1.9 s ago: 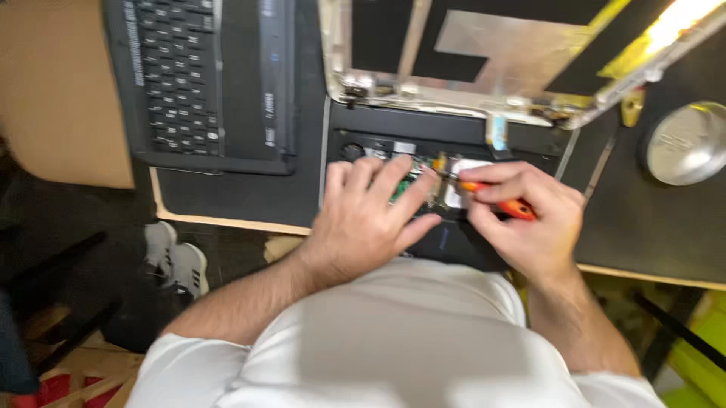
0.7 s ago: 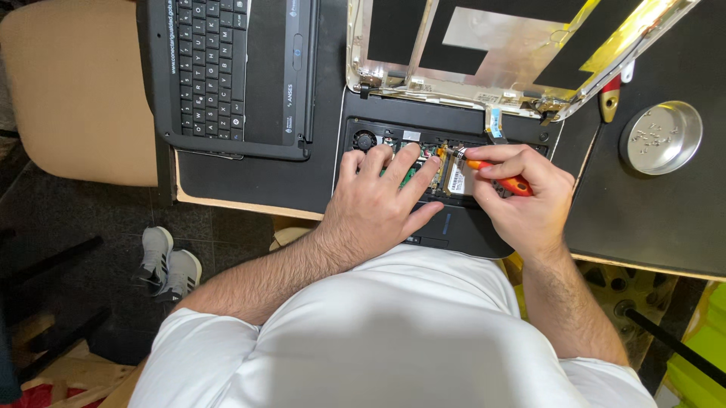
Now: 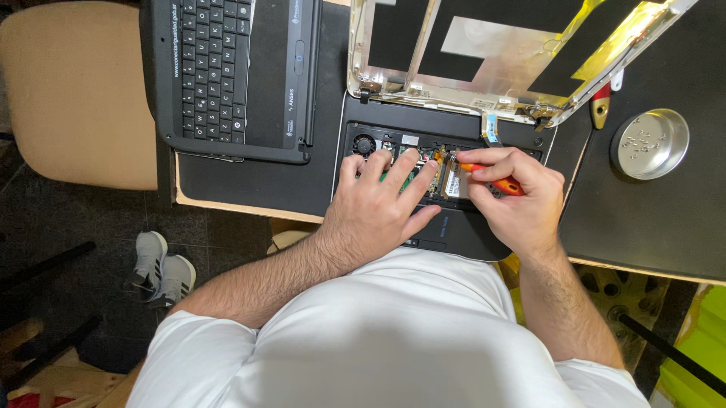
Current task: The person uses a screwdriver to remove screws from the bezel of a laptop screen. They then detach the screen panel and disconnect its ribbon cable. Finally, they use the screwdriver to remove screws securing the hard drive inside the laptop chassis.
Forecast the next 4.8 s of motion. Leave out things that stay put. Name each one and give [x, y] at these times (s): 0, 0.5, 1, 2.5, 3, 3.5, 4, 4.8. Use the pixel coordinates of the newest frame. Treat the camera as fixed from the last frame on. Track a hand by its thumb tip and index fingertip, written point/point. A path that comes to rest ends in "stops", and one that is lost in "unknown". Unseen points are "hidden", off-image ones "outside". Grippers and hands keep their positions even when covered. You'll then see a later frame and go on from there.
red and orange screwdriver: [485, 175] [498, 178] [594, 199] [467, 185] [457, 199] [444, 207] [466, 209] [463, 210]
left hand: [438, 205]/[433, 167] [439, 206]/[433, 167] [434, 205]/[424, 171] [425, 213]/[420, 193] stops
right hand: [467, 174]/[472, 176] [477, 171]/[492, 180] [577, 184]/[607, 197] [451, 194]/[499, 170] [439, 199]/[474, 189] [443, 213]/[447, 212] [465, 222]/[470, 194] [490, 215]/[464, 197]

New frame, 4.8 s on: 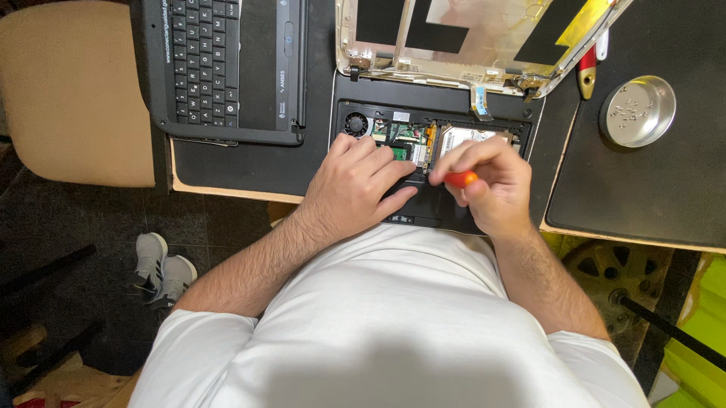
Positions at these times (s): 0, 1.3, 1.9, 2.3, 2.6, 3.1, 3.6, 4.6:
red and orange screwdriver: [456, 179] [461, 168] [466, 162] [461, 158] [465, 160] [453, 169] [450, 175] [477, 165]
right hand: [483, 180]/[457, 167] [492, 171]/[458, 149] [468, 171]/[458, 151] [467, 165]/[458, 146] [471, 168]/[460, 146] [456, 175]/[446, 148] [466, 184]/[453, 170] [511, 165]/[473, 147]

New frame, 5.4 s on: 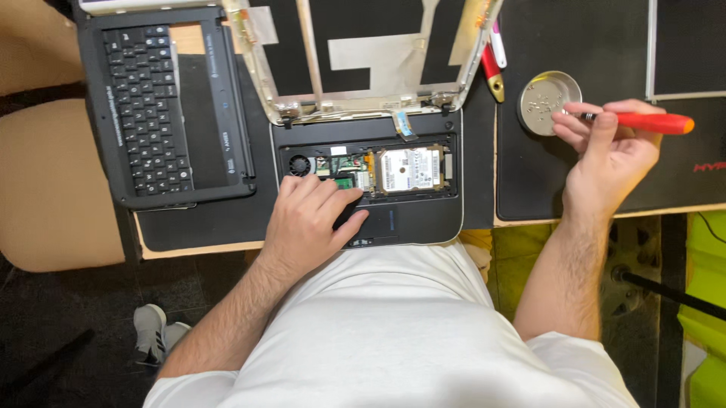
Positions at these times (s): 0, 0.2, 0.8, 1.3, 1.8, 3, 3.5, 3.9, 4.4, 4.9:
red and orange screwdriver: [635, 120] [636, 120] [492, 136] [478, 139] [475, 140] [475, 141] [480, 136] [482, 139] stops
right hand: [609, 105]/[612, 104] [614, 106]/[615, 108] [468, 136]/[504, 110] [453, 138]/[484, 115] [459, 138]/[491, 131] [514, 133]/[491, 127] [519, 130]/[492, 104] [507, 133]/[489, 114] [503, 135]/[477, 122] [491, 138]/[489, 119]

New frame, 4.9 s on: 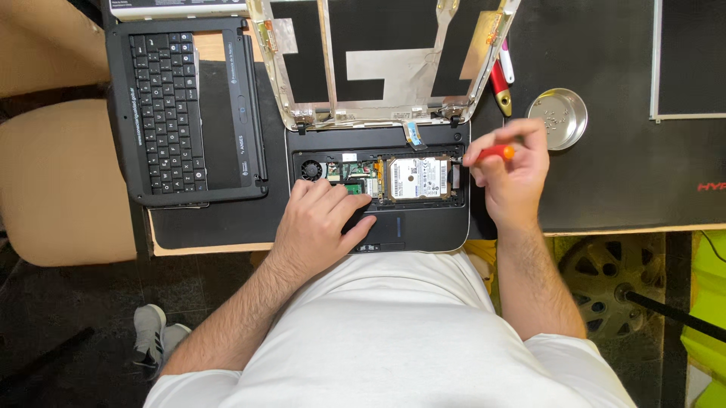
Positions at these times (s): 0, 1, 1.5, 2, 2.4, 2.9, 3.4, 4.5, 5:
red and orange screwdriver: [488, 155] [496, 146] [639, 123] [511, 175] [487, 186] [478, 190] [478, 187] [482, 187] [485, 193]
right hand: [499, 149]/[498, 131] [477, 147]/[497, 135] [630, 110]/[641, 119] [488, 175]/[514, 163] [460, 184]/[482, 174] [459, 191]/[476, 174] [485, 191]/[489, 170] [512, 185]/[486, 171] [499, 196]/[502, 180]

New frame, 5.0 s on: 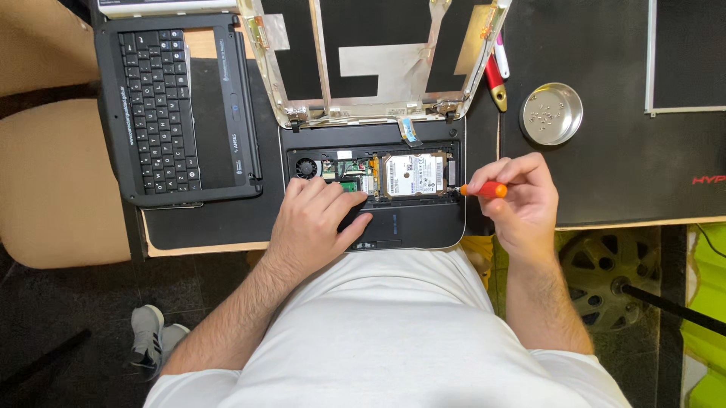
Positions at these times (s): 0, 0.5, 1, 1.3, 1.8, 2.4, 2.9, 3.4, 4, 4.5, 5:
red and orange screwdriver: [481, 189] [479, 186] [481, 185] [479, 184] [492, 179] [590, 137] [607, 131] [557, 162] [402, 142] [381, 151] [383, 142]
right hand: [495, 193]/[498, 176] [505, 184]/[491, 176] [498, 189]/[486, 169] [503, 184]/[480, 167] [481, 177]/[469, 172] [559, 130]/[573, 127] [581, 115]/[588, 117] [539, 152]/[525, 141] [384, 146]/[403, 123] [370, 160]/[374, 139] [384, 154]/[381, 133]

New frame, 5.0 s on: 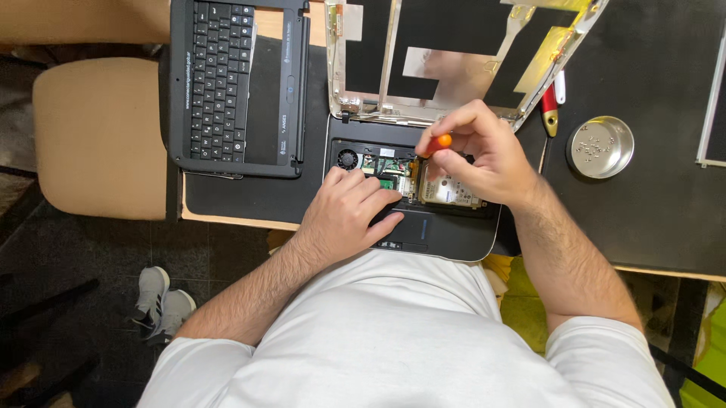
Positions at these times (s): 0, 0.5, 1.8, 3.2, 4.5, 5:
right hand: [433, 157]/[434, 136] [437, 145]/[430, 136] [444, 136]/[436, 114] [445, 135]/[432, 125] [449, 128]/[435, 116] [435, 137]/[428, 124]

